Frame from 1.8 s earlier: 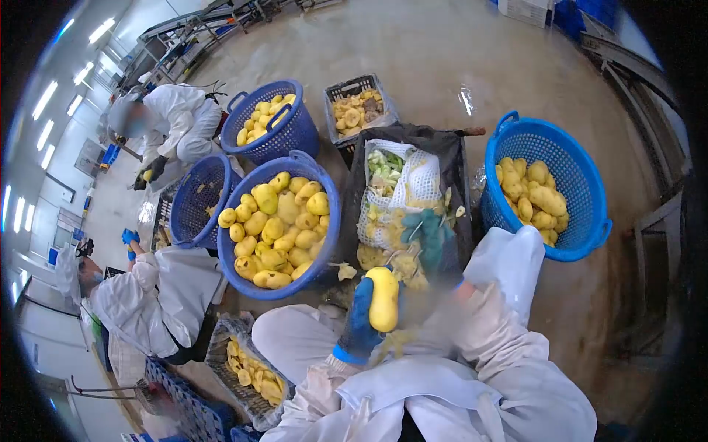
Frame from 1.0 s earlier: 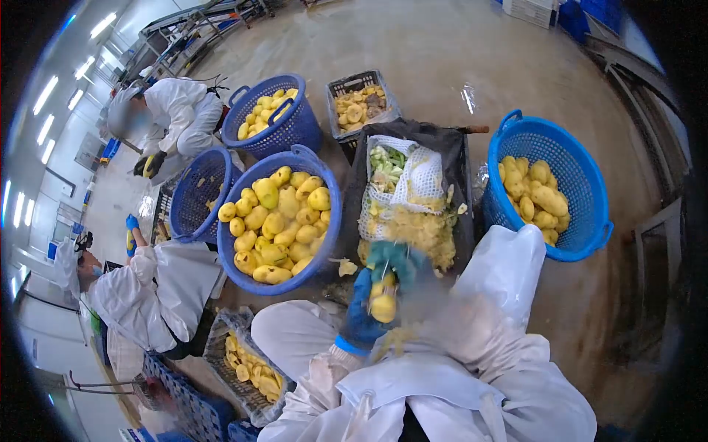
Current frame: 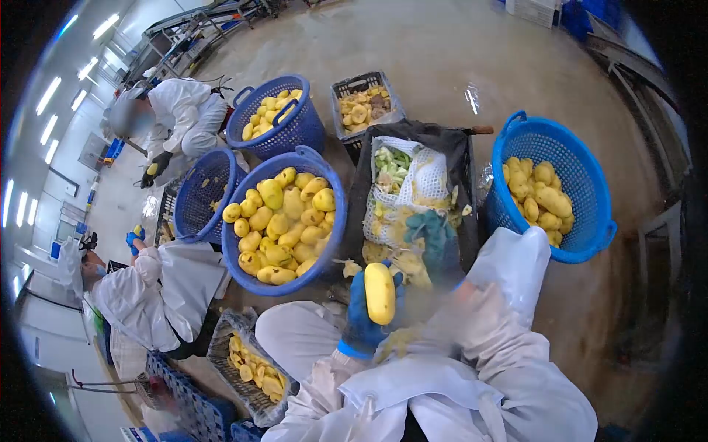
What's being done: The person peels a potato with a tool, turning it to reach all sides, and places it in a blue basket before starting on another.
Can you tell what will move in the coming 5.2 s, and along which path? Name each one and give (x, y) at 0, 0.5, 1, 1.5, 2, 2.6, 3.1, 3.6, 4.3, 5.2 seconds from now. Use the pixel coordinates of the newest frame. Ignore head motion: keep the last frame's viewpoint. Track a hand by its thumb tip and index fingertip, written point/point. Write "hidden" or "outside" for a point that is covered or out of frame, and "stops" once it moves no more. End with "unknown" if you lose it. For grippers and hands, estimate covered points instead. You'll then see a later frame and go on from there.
long yellow potato: (379, 293) (386, 294) (389, 297) (378, 285) (372, 281) (381, 283) (379, 269) (245, 100) hidden hidden
metal peeler: (408, 248) (398, 257) (401, 267) (393, 281) (402, 263) (396, 261) (426, 197) (425, 206) (421, 213) (400, 231)
left hand: (401, 301)/(377, 269) (404, 310)/(379, 274) (375, 282)/(385, 270) (364, 270)/(377, 265) (358, 268)/(367, 268) (369, 267)/(389, 262) (376, 256)/(377, 248) (248, 155)/(256, 149) (341, 235)/(337, 235) (399, 282)/(379, 229)
right hand: (419, 228)/(399, 236) (412, 235)/(400, 235) (417, 227)/(399, 238) (418, 243)/(401, 246) (437, 229)/(419, 232) (417, 222)/(396, 233) (446, 163)/(434, 169) (430, 164)/(424, 176) (423, 173)/(419, 182) (412, 200)/(398, 207)

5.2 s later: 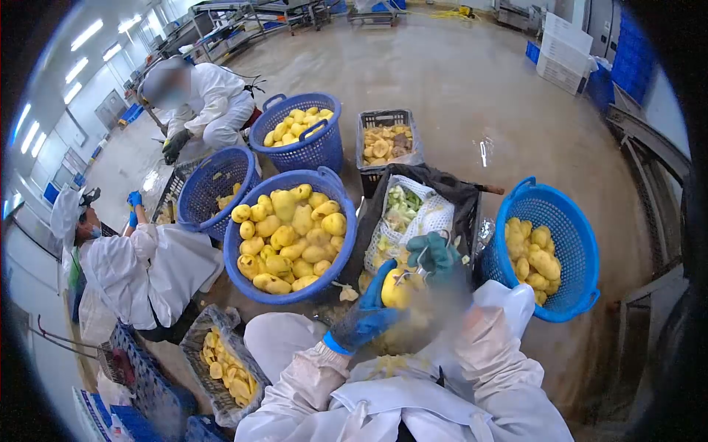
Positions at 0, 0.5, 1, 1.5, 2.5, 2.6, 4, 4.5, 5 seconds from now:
oval yellow potato: (397, 288) (391, 318) (392, 321) (386, 316) (397, 315) (397, 316) (390, 310) stops
metal peeler: (413, 269) (389, 303) (416, 292) (420, 279) (408, 292) (410, 290) (410, 292) (402, 301) (402, 300)
left hand: (403, 313)/(391, 263) (401, 338)/(393, 297) (401, 342)/(397, 299) (371, 308)/(393, 296) (401, 327)/(389, 292) (402, 329)/(387, 291) (380, 303)/(393, 296) stops
right hand: (430, 244)/(414, 248) (403, 269)/(394, 276) (433, 263)/(420, 266) (437, 259)/(423, 259) (431, 258)/(416, 263) (431, 259)/(415, 265) (435, 271)/(419, 271) (433, 276)/(419, 273) (429, 273)/(416, 271)

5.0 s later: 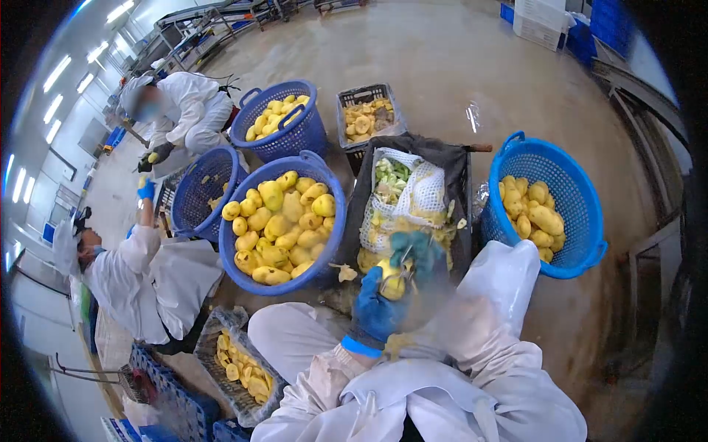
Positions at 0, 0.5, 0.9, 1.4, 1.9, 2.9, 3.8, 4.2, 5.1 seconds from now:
oval yellow potato: (391, 281) (393, 284) (393, 287) (396, 288) (391, 288) (385, 297) (384, 291) (394, 292) (383, 291)
metal peeler: (397, 272) (397, 277) (422, 249) (419, 242) (410, 256) (393, 271) (405, 268) (399, 272) (413, 257)
left hand: (376, 272)/(389, 264) (389, 279)/(392, 269) (410, 298)/(397, 274) (392, 286)/(401, 273) (399, 299)/(373, 258) (388, 302)/(386, 277) (368, 274)/(394, 271) (402, 298)/(380, 271) (394, 296)/(375, 273)
right hand: (421, 240)/(407, 240) (427, 229)/(411, 237) (428, 232)/(414, 234) (436, 223)/(422, 226) (430, 222)/(411, 227) (417, 239)/(400, 243) (426, 238)/(410, 241) (424, 237)/(408, 245) (432, 229)/(418, 233)

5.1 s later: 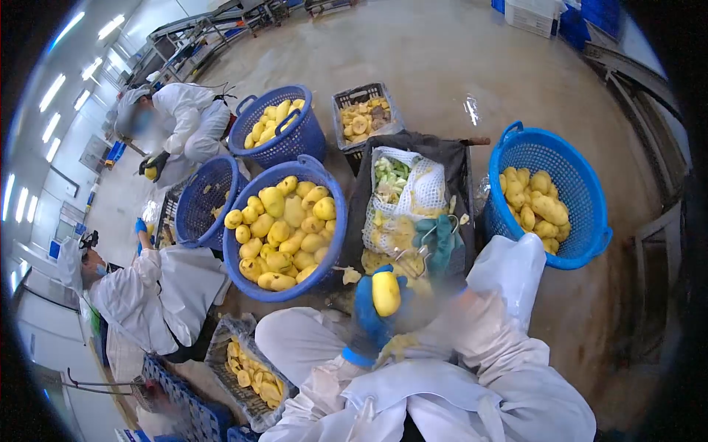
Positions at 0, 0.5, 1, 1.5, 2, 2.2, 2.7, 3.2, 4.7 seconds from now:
metal peeler: (414, 257) (397, 280) (411, 264) (415, 255) (397, 265) (390, 287) (411, 260) (418, 258) (423, 242)
left hand: (396, 297)/(377, 275) (402, 300)/(383, 274) (405, 307)/(385, 280) (384, 291)/(382, 275) (403, 310)/(381, 278) (403, 309)/(382, 277) (400, 304)/(382, 279) (399, 294)/(382, 277) (406, 295)/(395, 269)
right hand: (432, 228)/(417, 233) (422, 240)/(404, 246) (423, 235)/(413, 242) (433, 224)/(419, 231) (425, 234)/(407, 237) (427, 236)/(407, 242) (434, 235)/(415, 239) (440, 230)/(418, 234) (434, 209)/(418, 217)

